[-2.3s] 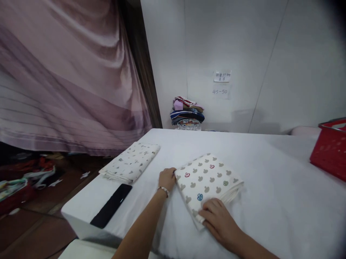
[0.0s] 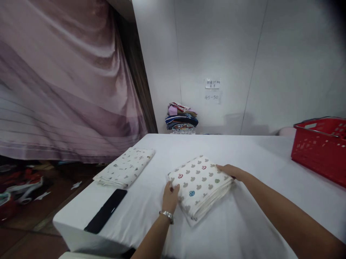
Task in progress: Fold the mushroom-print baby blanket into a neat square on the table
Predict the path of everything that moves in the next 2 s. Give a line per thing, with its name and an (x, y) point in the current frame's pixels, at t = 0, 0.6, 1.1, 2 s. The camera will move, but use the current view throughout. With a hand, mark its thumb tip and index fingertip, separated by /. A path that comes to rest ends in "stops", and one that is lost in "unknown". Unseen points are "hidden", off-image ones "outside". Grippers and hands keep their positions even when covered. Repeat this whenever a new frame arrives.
folded white mushroom-print baby blanket: (199, 186) (200, 184) (185, 182) (184, 181)
left hand: (177, 184)/(171, 179) (180, 183)/(176, 181) (166, 174)/(164, 170) (199, 204)/(201, 190)
right hand: (216, 165)/(219, 173) (217, 169)/(215, 175) (208, 187)/(205, 197) (207, 198)/(207, 189)

